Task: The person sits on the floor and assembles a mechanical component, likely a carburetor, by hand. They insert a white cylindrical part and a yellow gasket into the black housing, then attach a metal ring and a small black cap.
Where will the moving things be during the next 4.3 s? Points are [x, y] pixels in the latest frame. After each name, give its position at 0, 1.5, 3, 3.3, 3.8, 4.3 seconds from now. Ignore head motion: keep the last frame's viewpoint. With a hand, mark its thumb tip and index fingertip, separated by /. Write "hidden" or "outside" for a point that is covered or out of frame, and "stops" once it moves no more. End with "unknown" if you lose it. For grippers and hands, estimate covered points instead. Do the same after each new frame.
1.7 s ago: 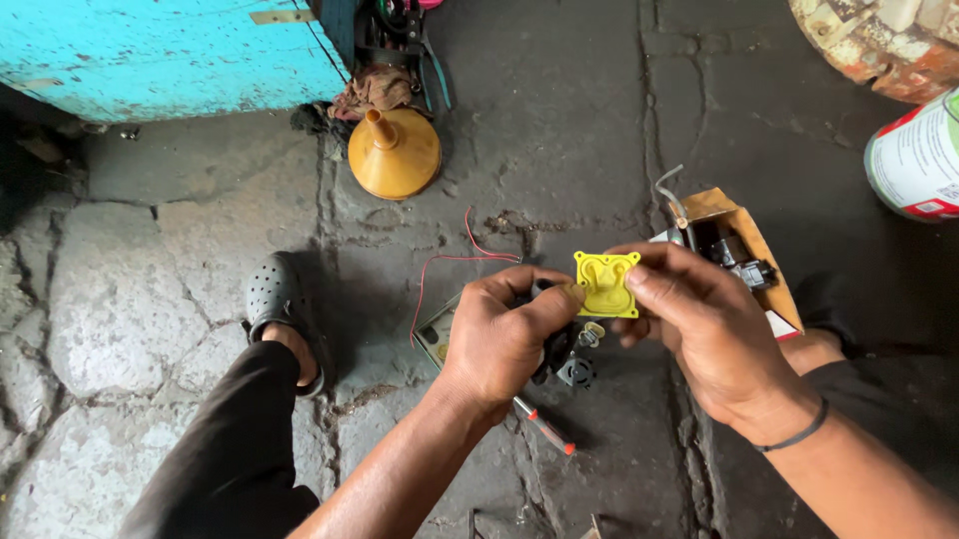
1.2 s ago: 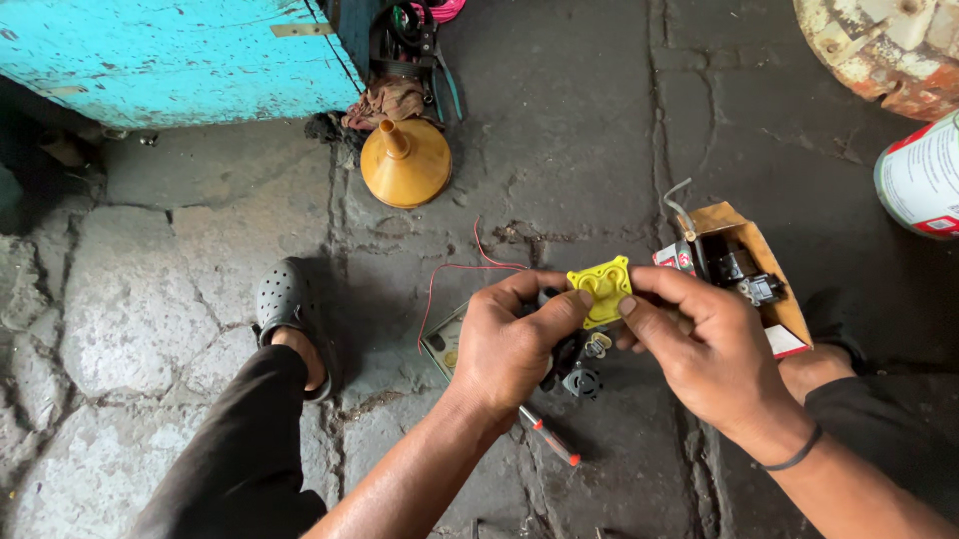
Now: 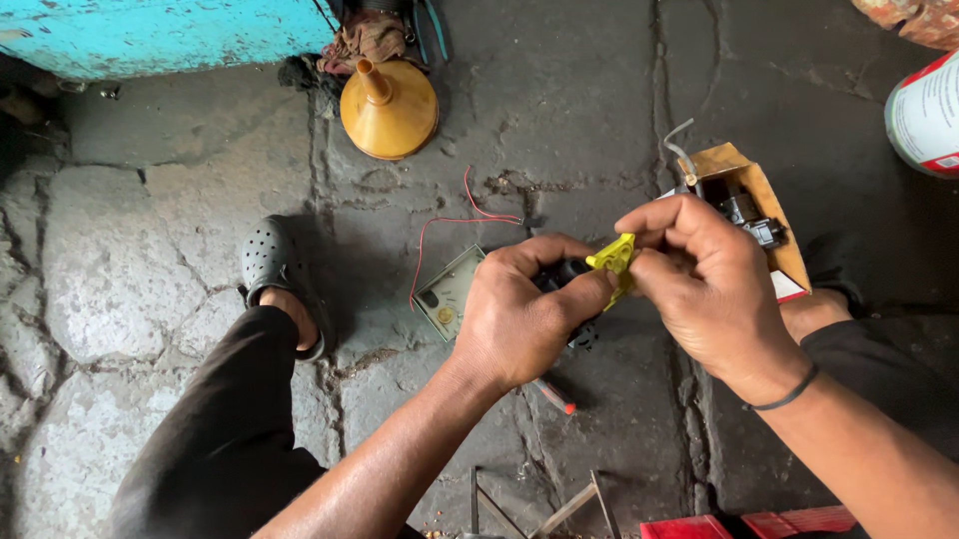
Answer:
black plastic housing: [563, 284] [522, 285] [369, 263] [410, 258] [503, 265] [595, 282]
square yellow gasket: [611, 266] [579, 297] [508, 301] [508, 301] [508, 301] hidden
white plastic ring-shaped piston: hidden hidden [375, 262] [427, 257] [522, 258] [620, 278]
small black rectangular cap: hidden hidden hidden hidden [656, 305] [705, 285]
left hand: [603, 285]/[601, 269] [556, 294]/[556, 269] [338, 235]/[350, 222] [397, 227]/[399, 211] [501, 232]/[501, 225] [562, 242]/[578, 234]
right hand: [633, 254]/[624, 232] [605, 282]/[597, 265] [475, 280]/[482, 263] [513, 279]/[511, 271] [693, 318]/[644, 277] [659, 309]/[655, 263]

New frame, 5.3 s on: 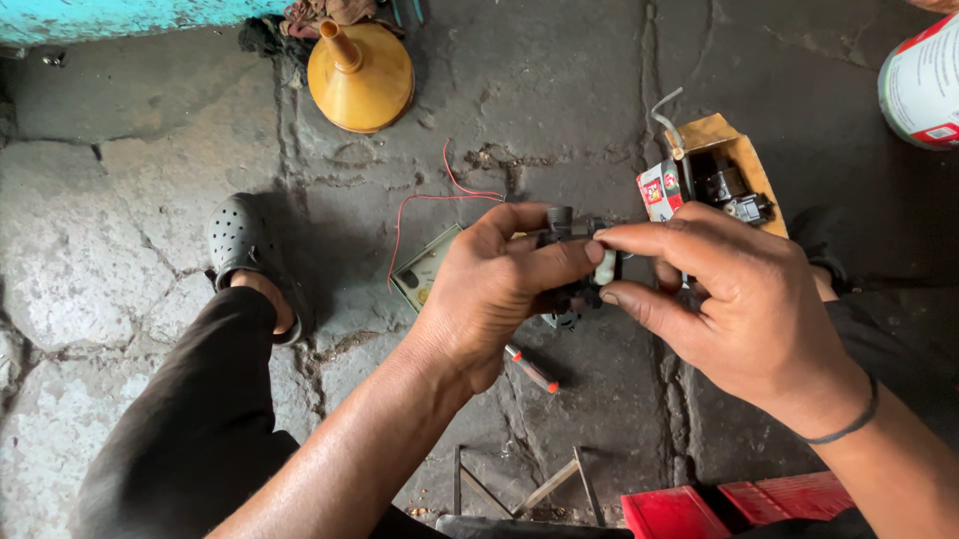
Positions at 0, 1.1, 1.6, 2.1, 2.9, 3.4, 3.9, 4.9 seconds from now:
black plastic housing: [572, 266] [561, 252] [563, 251] [551, 246] [571, 254] [542, 217] [486, 206] [482, 231]
white plastic ring-shaped piston: [604, 265] [560, 253] [583, 251] [574, 256] [608, 270] [597, 249] [598, 196] [556, 197]
small black rectangular cap: hidden hidden hidden [626, 273] [615, 282] [609, 287] [605, 235] [585, 234]
left hand: [590, 247]/[570, 220] [526, 234]/[569, 204] [553, 241]/[573, 204] [582, 270]/[546, 203] [602, 288]/[562, 222] [601, 251]/[536, 190] [469, 156]/[474, 172] [455, 149]/[483, 179]
right hand: [614, 296]/[610, 233] [657, 258]/[632, 239] [654, 259]/[628, 239] [656, 243]/[613, 232] [629, 233]/[586, 244] [635, 233]/[601, 243] [615, 187]/[603, 204] [577, 189]/[571, 206]

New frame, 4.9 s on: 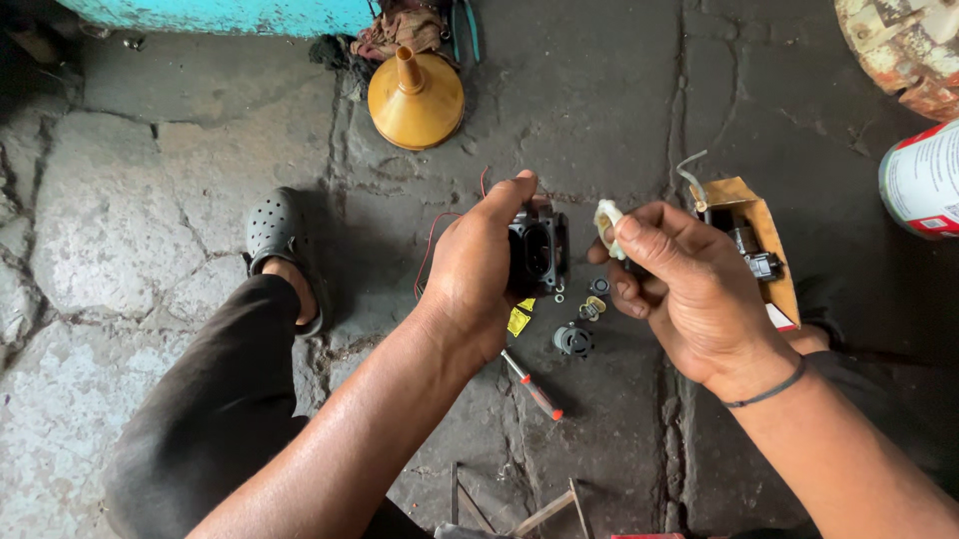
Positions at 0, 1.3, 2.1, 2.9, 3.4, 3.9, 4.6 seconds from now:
black plastic housing: [535, 252] [606, 343] [600, 339] [604, 341] [603, 346] [598, 277] [581, 327]
white plastic ring-shaped piston: [610, 229] [671, 283] [683, 267] [668, 265] [666, 264] [673, 242] [635, 250]
small black rectangular cap: [632, 266] [742, 309] [775, 297] [747, 291] [749, 287] hidden hidden
left hand: [524, 174]/[542, 204] [651, 286]/[671, 295] [656, 264]/[660, 308] [636, 230]/[677, 294] [634, 229]/[679, 284] [651, 270]/[643, 230] [626, 249]/[649, 256]
right hand: [632, 224]/[621, 239] [655, 312]/[679, 247] [675, 296]/[709, 229] [663, 303]/[690, 234] [670, 307]/[680, 229] [717, 242]/[671, 247] [717, 272]/[669, 270]

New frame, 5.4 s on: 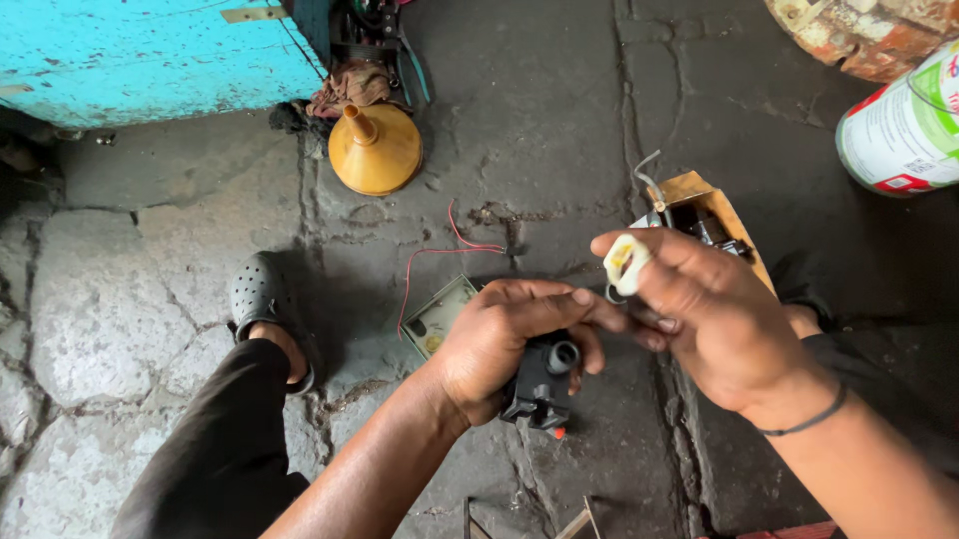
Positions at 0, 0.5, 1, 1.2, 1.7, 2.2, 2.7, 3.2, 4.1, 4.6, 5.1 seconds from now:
black plastic housing: [542, 380] [533, 364] [521, 324] [518, 321] [533, 301] [538, 296] [553, 296] [560, 303] [506, 283] [470, 272] [476, 265]
white plastic ring-shaped piston: [625, 264] [666, 245] [670, 257] [659, 259] [611, 265] [587, 289] [588, 281] [585, 294] [521, 270] [480, 272] [486, 265]
small black rectangular cap: [644, 313] hidden hidden hidden hidden [659, 291] [647, 295] [636, 305] hidden hidden hidden
left hand: [585, 294]/[613, 327] [568, 289]/[579, 295] [522, 228]/[574, 273] [520, 232]/[563, 267] [526, 265]/[526, 249] [546, 258]/[528, 257] [562, 264]/[536, 266] [563, 270]/[550, 266] [509, 249]/[500, 249] [469, 249]/[457, 234] [474, 238]/[465, 229]
right hand: [650, 271]/[601, 251] [723, 209]/[620, 265] [724, 235]/[647, 280] [692, 244]/[655, 283] [634, 250]/[626, 274] [592, 283]/[613, 285] [569, 298]/[611, 292] [562, 318]/[613, 302] [551, 355]/[542, 359] [519, 295]/[525, 290] [531, 277]/[527, 253]

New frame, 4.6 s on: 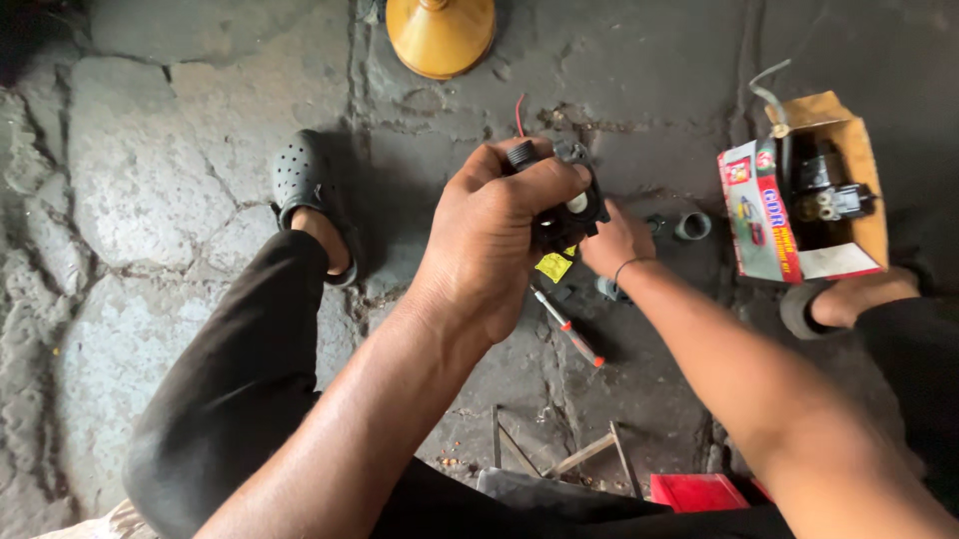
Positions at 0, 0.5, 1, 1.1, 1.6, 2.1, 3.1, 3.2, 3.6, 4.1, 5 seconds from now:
black plastic housing: [563, 199] [573, 191] [603, 209] [610, 214] [644, 211] [642, 207] [639, 194] [638, 194] [640, 198] [645, 201] [662, 195]
white plastic ring-shaped piston: [575, 201] [587, 193] [627, 207] [633, 209] [671, 205] [679, 198] [695, 188] [695, 186] [691, 186] [699, 200] [709, 214]
yellow three-lobed diaphragm: hidden hidden [744, 249] [753, 249] [745, 227] [743, 218] [720, 205] [719, 204] [710, 204] [715, 224] [701, 246]
left hand: [572, 169]/[551, 148] [583, 156]/[563, 143] [625, 167]/[615, 162] [623, 165]/[616, 164] [656, 163]/[638, 172] [657, 171]/[627, 173] [682, 192]/[614, 164] [681, 196]/[610, 164] [684, 198]/[617, 173] [686, 213]/[619, 178] [695, 226]/[656, 169]
right hand: [576, 227]/[583, 222] [596, 210]/[595, 182] [759, 268]/[747, 208] [771, 270]/[758, 212] [751, 253]/[755, 184] [783, 217]/[766, 208] [763, 228]/[747, 211] [758, 231]/[742, 212] [740, 239]/[746, 164] [747, 215]/[729, 194] [722, 245]/[716, 213]

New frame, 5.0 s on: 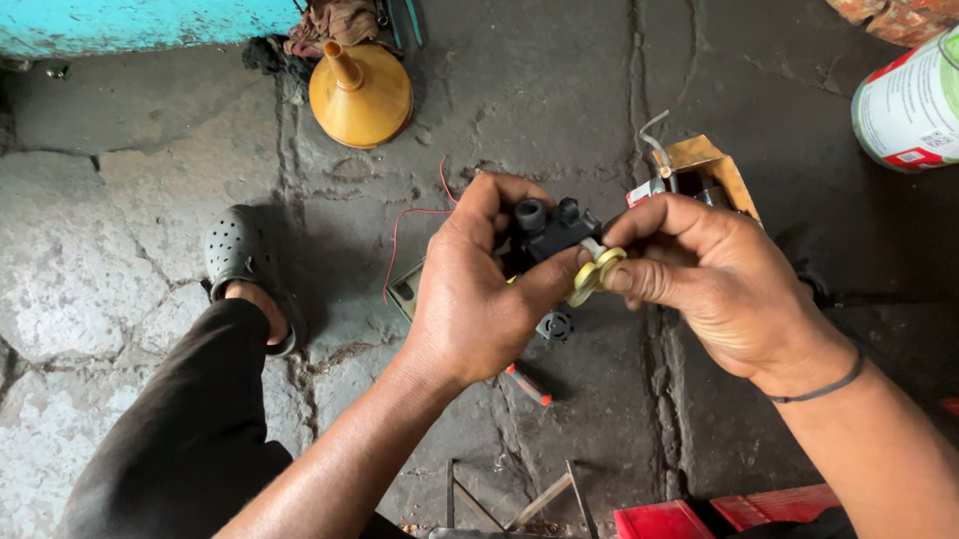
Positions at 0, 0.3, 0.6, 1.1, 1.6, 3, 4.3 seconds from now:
yellow three-lobed diaphragm: [595, 275] [593, 282] [602, 264] [586, 267] [581, 255] stops
left hand: [581, 259]/[544, 213] [575, 246]/[551, 213] [598, 271]/[559, 214] [575, 241]/[545, 195] [584, 256]/[553, 194] [581, 239]/[551, 192] [541, 229]/[549, 188]
right hand: [614, 273]/[608, 245] [620, 279]/[606, 228] [609, 275]/[598, 238] [608, 275]/[580, 223] [603, 277]/[579, 223] [613, 263]/[584, 220] [584, 274]/[586, 209]

